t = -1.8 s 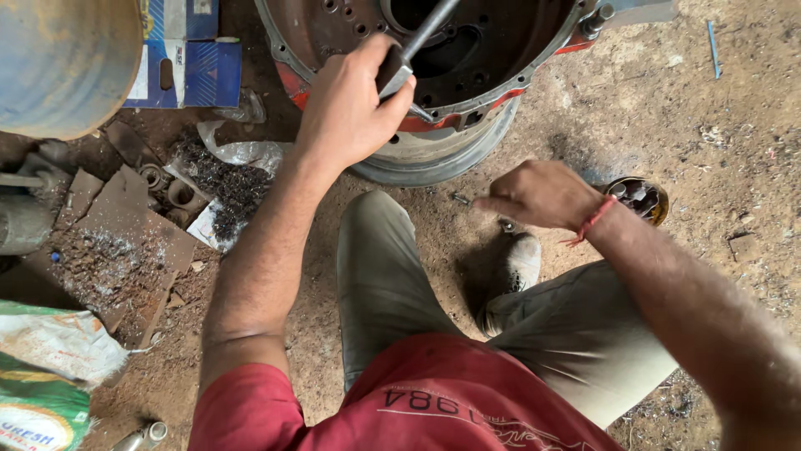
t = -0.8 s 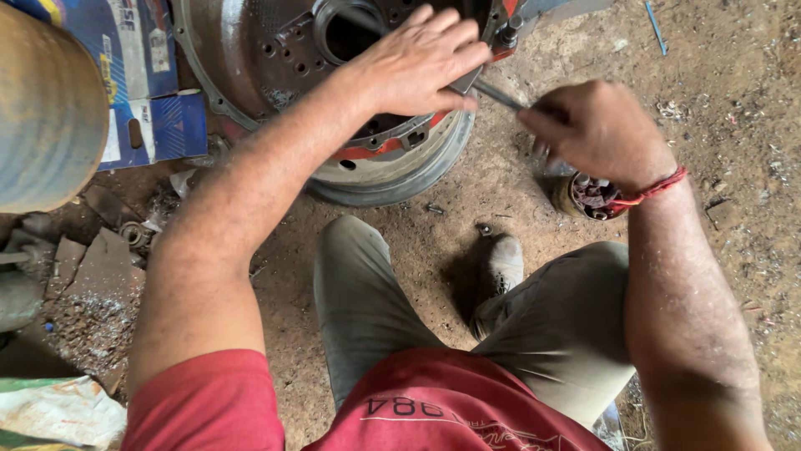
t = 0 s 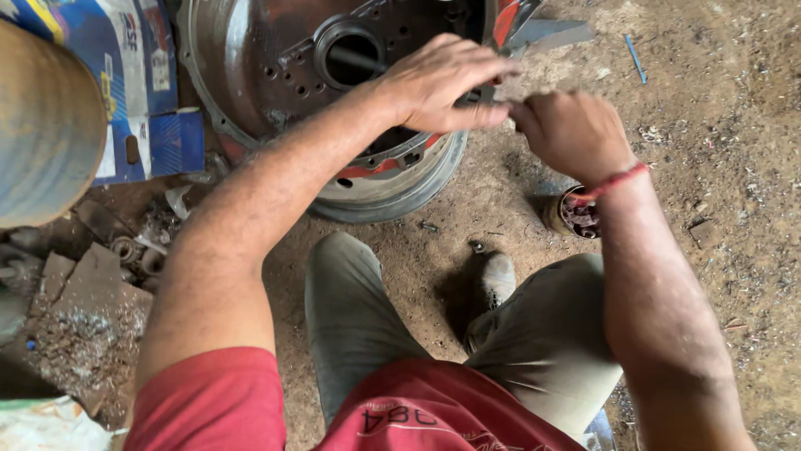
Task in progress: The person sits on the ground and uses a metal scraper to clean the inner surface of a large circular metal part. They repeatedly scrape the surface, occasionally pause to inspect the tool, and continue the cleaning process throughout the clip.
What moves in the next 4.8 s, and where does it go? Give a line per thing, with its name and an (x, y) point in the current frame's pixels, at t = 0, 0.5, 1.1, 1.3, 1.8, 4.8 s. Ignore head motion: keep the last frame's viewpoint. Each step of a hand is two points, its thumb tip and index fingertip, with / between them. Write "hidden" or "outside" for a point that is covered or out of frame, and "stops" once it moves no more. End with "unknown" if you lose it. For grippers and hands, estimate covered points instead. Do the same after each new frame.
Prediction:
metal tap wrench with two long handles: (469, 96) (459, 103) (464, 88) (461, 87) (456, 86) (452, 84)
left hand: (481, 111)/(494, 79) (482, 58)/(476, 26) (493, 30)/(452, 23) (504, 52)/(487, 55) (455, 27)/(435, 23) (571, 140)/(562, 128)
right hand: (505, 107)/(528, 124) (474, 135)/(482, 154) (476, 138)/(490, 166) (426, 158)/(432, 152) (434, 170)/(462, 202) (458, 90)/(467, 82)

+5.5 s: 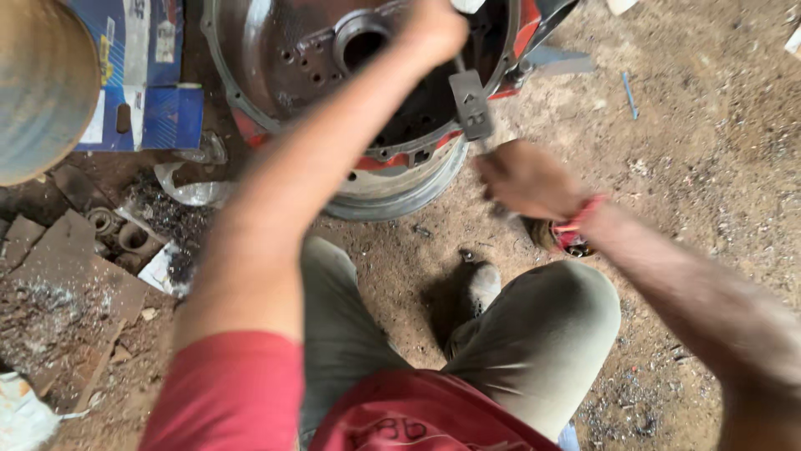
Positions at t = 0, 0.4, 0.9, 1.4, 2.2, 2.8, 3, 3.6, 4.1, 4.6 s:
metal tap wrench with two long handles: (472, 105) (483, 118) (463, 113) (425, 132) (448, 141) (473, 137) (482, 136) (482, 135) (456, 140) (457, 115)
left hand: (462, 31)/(460, 31) (575, 205)/(589, 167) (369, 66)/(362, 61) (553, 136)/(554, 104) (458, 56)/(452, 54) (594, 110)/(583, 72) (599, 167)/(589, 137) (389, 75)/(382, 53) (565, 128)/(578, 91) (481, 251)/(492, 205)
right hand: (488, 168)/(492, 180) (442, 136)/(435, 114) (534, 141)/(534, 141) (361, 124)/(343, 94) (434, 229)/(458, 238) (355, 183)/(325, 178) (370, 140)/(362, 121) (593, 208)/(584, 208) (431, 311)/(437, 305) (439, 45)/(451, 33)

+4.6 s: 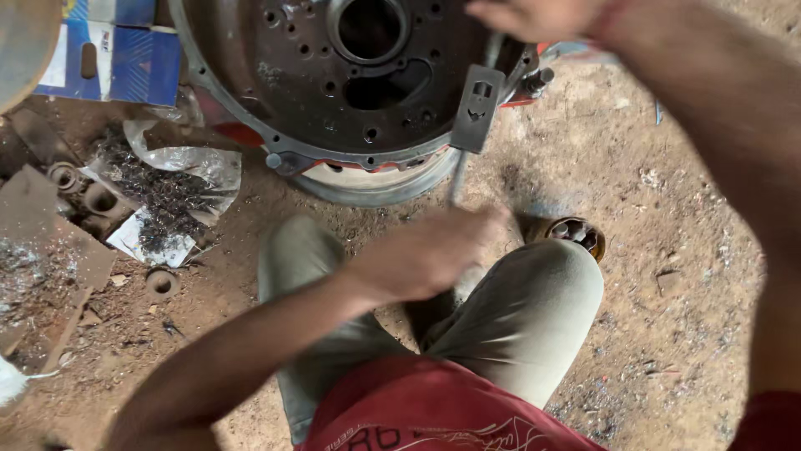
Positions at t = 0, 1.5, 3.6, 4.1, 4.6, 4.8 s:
metal tap wrench with two long handles: (477, 109) (472, 117) hidden (486, 116) (482, 107) (495, 126)
left hand: (478, 256)/(500, 212) (338, 170)/(317, 186) (572, 102)/(576, 89) (633, 157)/(619, 125) (409, 231)/(404, 202) (364, 97)/(344, 114)
right hand: (469, 27)/(482, 15) (573, 97)/(615, 103) (398, 180)/(388, 199) (372, 245)/(375, 219) (545, 31)/(568, 43) (600, 147)/(604, 178)

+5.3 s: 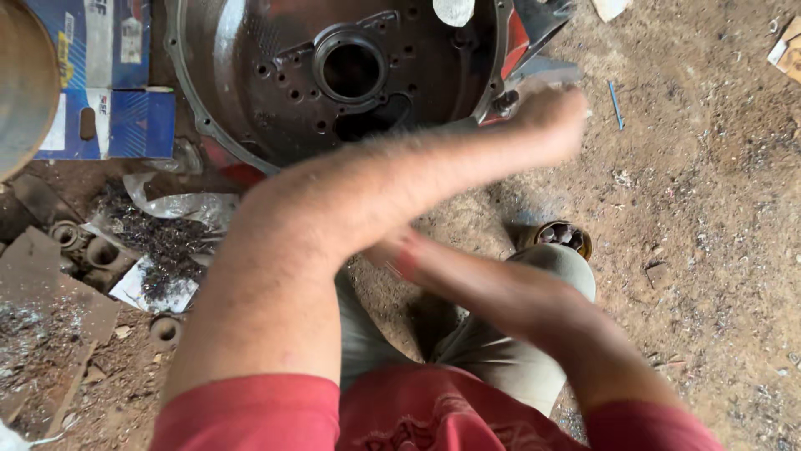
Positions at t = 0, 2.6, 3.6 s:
left hand: (570, 117)/(570, 120) (560, 77)/(558, 18) (607, 47)/(614, 7)
right hand: (342, 144)/(328, 158) (435, 187)/(439, 201) (391, 223)/(422, 249)

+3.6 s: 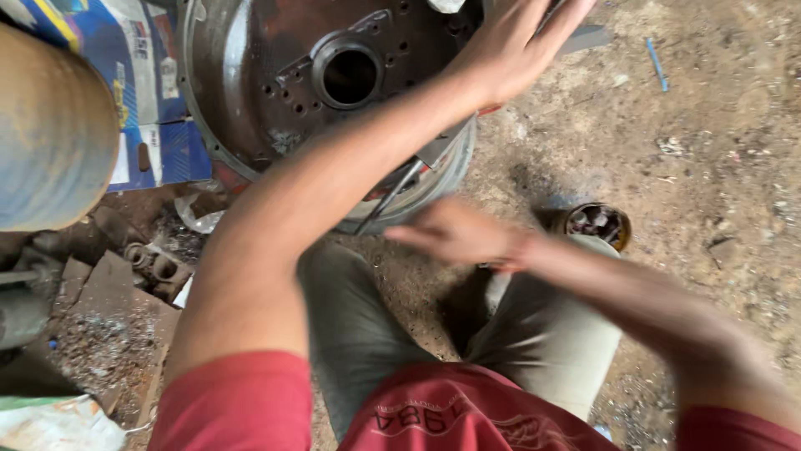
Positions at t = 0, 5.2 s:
left hand: (587, 5)/outside (401, 193)/(383, 164)
right hand: (381, 238)/(422, 257) (473, 74)/(480, 67)

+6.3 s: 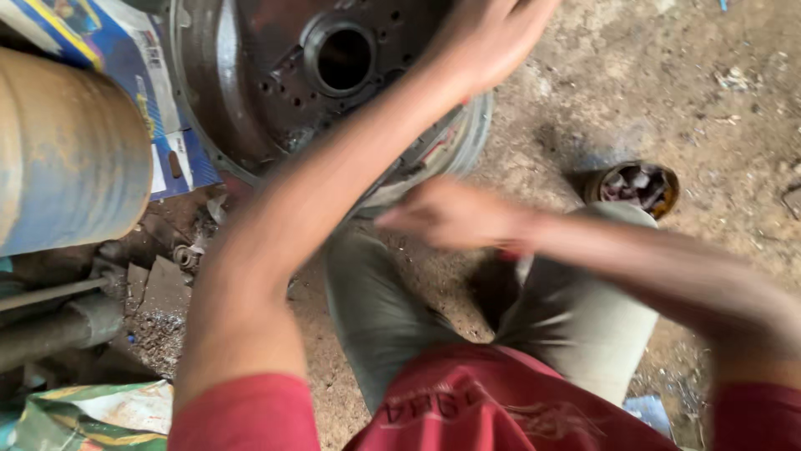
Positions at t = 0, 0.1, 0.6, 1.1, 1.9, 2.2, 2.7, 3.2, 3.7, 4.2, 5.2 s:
metal tap wrench with two long handles: (425, 140) (444, 118) (435, 117) (436, 118) (439, 119) (440, 126) (442, 131) (441, 133) (439, 135) (431, 124) (428, 102)
left hand: outside/(534, 6) (463, 73)/(450, 36) (366, 16)/(371, 33) unknown
right hand: (405, 191)/(419, 211) (506, 121)/(499, 107) (525, 200)/(555, 232) (473, 149)/(473, 138) (532, 122)/(580, 121) (537, 167)/(560, 175) (517, 185)/(560, 234) (480, 204)/(491, 246) (468, 218)/(482, 255) (484, 218)/(477, 176) unknown

